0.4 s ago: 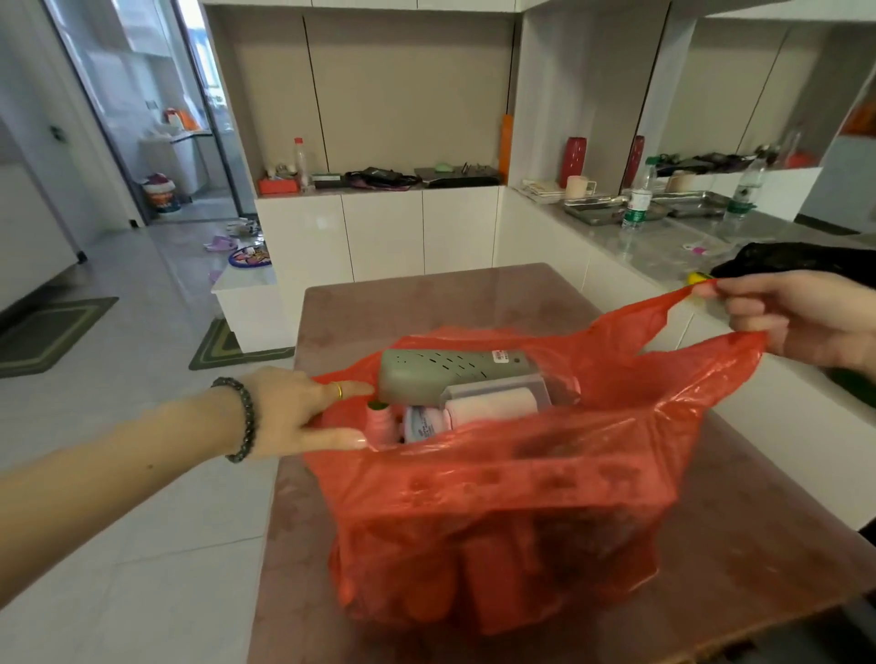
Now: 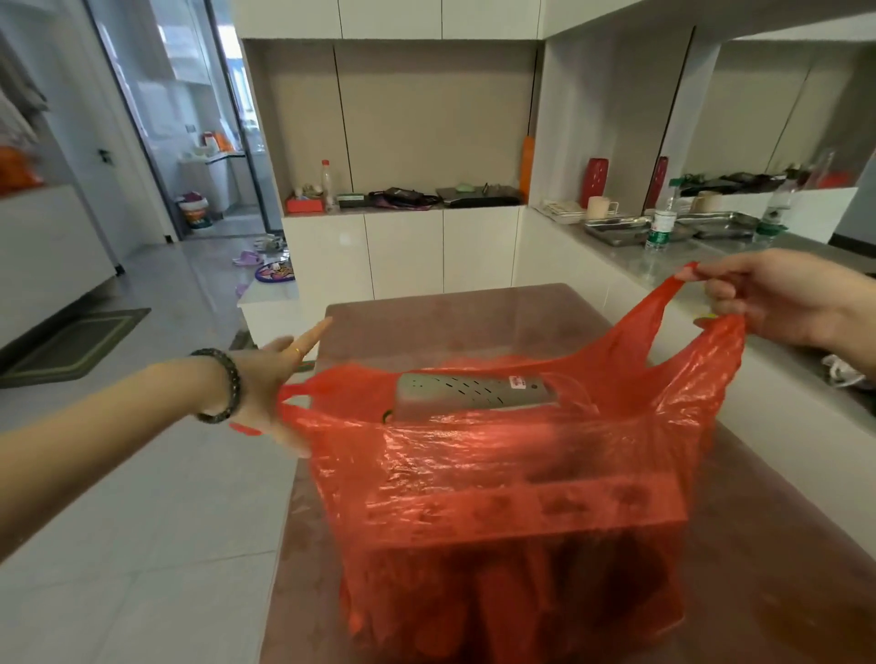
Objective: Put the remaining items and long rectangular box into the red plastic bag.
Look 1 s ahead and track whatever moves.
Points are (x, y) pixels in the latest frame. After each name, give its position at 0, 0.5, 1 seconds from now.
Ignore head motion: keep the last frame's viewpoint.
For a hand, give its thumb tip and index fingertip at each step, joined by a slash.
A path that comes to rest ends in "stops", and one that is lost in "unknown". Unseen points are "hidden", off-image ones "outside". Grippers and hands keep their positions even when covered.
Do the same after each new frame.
red plastic bag filled with items: (506, 500) (522, 415) (532, 338)
left hand: (291, 428)/(298, 322) (352, 228)/(346, 243) (381, 157)/(391, 159)
right hand: (689, 268)/(666, 281) (647, 208)/(630, 213) (635, 138)/(619, 139)

